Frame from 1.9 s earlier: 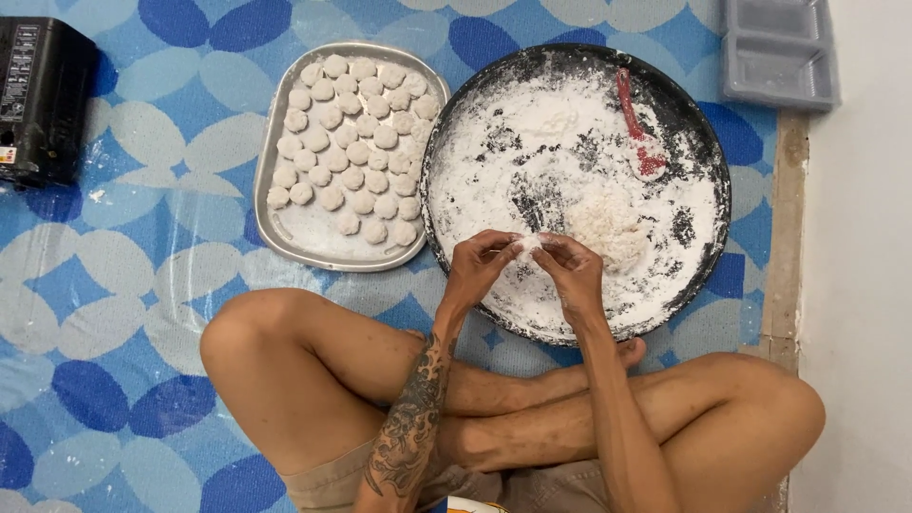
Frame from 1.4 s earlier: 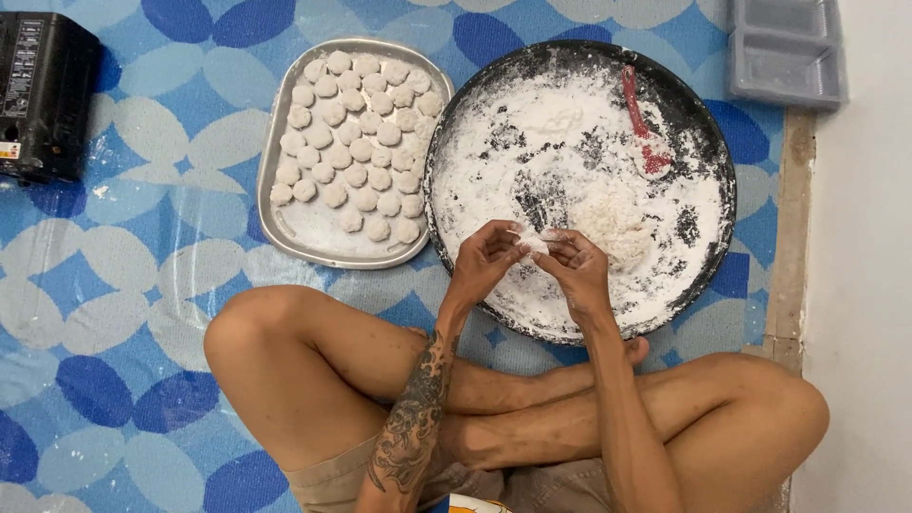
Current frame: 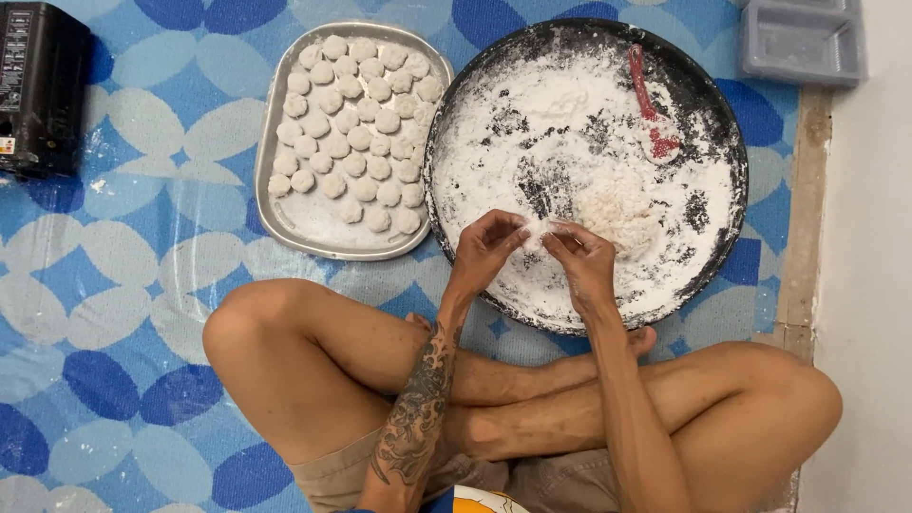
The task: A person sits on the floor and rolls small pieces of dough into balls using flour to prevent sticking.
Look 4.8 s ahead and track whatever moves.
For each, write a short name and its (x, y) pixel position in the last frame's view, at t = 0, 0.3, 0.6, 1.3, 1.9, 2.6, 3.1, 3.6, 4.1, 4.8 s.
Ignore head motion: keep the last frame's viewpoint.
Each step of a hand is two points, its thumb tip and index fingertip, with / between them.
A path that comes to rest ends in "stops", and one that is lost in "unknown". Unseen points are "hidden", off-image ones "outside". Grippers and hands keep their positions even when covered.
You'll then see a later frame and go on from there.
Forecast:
small round flour-coated dough ball: (537, 229) (538, 231) (536, 228) (536, 230) (513, 220) (342, 172) (317, 215) stops
left hand: (531, 233)/(527, 223) (529, 233)/(528, 224) (529, 235)/(528, 219) (529, 232)/(528, 221) (505, 228)/(503, 212) (333, 177)/(333, 172) (313, 214)/(309, 207) (350, 174)/(356, 166) (584, 272)/(584, 242) (582, 259)/(584, 236)
right hand: (540, 239)/(552, 224) (537, 240)/(554, 219) (534, 241)/(545, 221) (534, 239)/(551, 219) (513, 231)/(525, 210) (349, 174)/(354, 162) (323, 215)/(321, 204) (458, 189)/(455, 174) (607, 272)/(606, 241) (590, 256)/(598, 242)

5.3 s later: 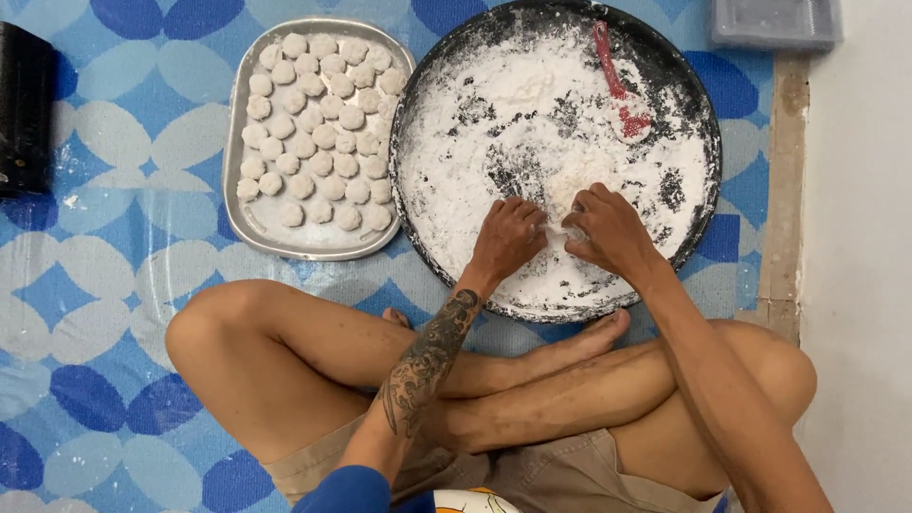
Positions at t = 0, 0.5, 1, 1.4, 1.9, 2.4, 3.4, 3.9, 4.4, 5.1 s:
small sticky piece of white dough: hidden (536, 221) (518, 228) (524, 219) (516, 219) (522, 208) (527, 207) (537, 207) (637, 163) (573, 176)
left hand: (544, 229)/(543, 219) (527, 222)/(527, 211) (501, 242)/(502, 219) (506, 239)/(510, 206) (505, 233)/(509, 206) (512, 225)/(510, 200) (506, 210)/(517, 196) (496, 215)/(497, 204) (544, 205)/(541, 186) (566, 232)/(563, 196)
right hand: (562, 241)/(573, 229) (566, 247)/(573, 229) (542, 244)/(540, 215) (520, 231)/(528, 211) (515, 225)/(513, 212) (519, 214)/(526, 199) (526, 216)/(534, 197) (545, 215)/(550, 197) (631, 171)/(640, 155) (580, 188)/(589, 166)

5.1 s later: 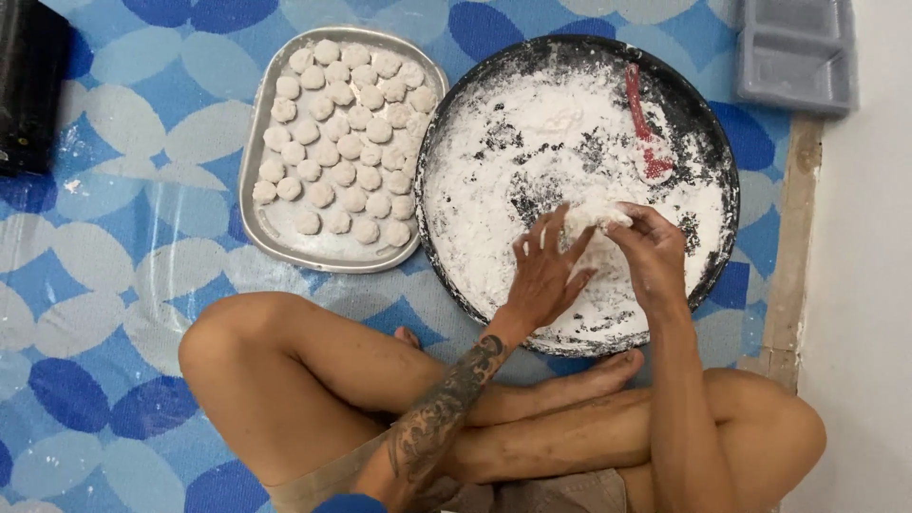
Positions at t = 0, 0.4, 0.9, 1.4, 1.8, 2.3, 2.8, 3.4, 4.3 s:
small sticky piece of white dough: (601, 215) (544, 207) (624, 178) (567, 176) (534, 195) (499, 216) (511, 235) (496, 224) (516, 238)
left hand: (590, 269)/(589, 232) (483, 229)/(468, 198) (493, 237)/(487, 207) (479, 225)/(475, 199) (463, 226)/(450, 199) (463, 228)/(452, 202) (503, 243)/(499, 230) (458, 222)/(451, 201) (510, 247)/(508, 228)
right hand: (608, 228)/(618, 207) (546, 214)/(543, 197) (610, 182)/(619, 166) (563, 193)/(572, 168) (502, 238)/(489, 219) (494, 224)/(498, 209) (498, 249)/(519, 232) (494, 237)/(501, 216) (524, 243)/(527, 229)

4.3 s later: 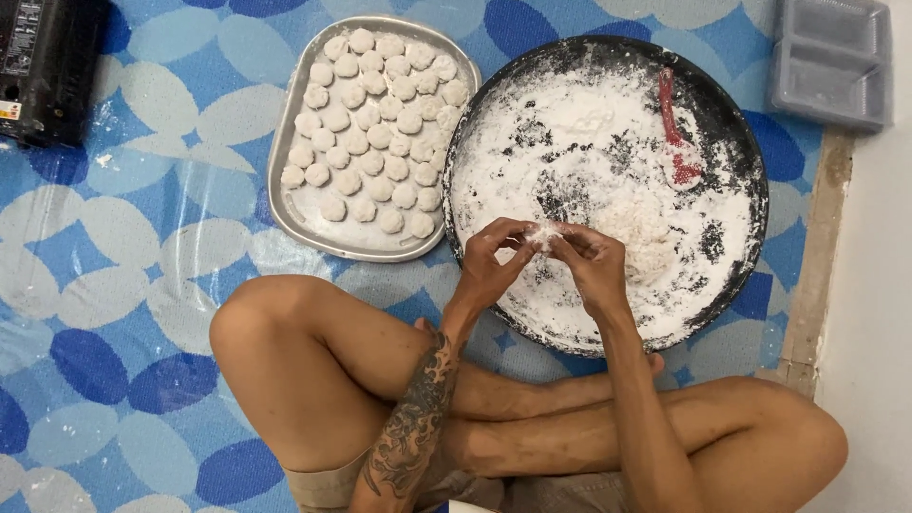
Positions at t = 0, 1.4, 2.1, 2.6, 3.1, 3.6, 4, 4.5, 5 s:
small sticky piece of white dough: (543, 234) (537, 233) (511, 248) (537, 226) (544, 224) (555, 239) stops
left hand: (538, 242)/(537, 224) (523, 237)/(521, 213) (497, 238)/(496, 207) (492, 236)/(494, 210) (494, 236)/(495, 209) (499, 237)/(501, 209) (497, 239)/(499, 213) (499, 239)/(501, 212) (511, 249)/(518, 228)
right hand: (551, 240)/(553, 226) (545, 250)/(553, 231) (519, 260)/(520, 245) (526, 226)/(529, 222) (533, 224)/(547, 218) (546, 248)/(551, 236) (552, 241)/(553, 231) (546, 247)/(550, 246) (555, 245)/(565, 230)

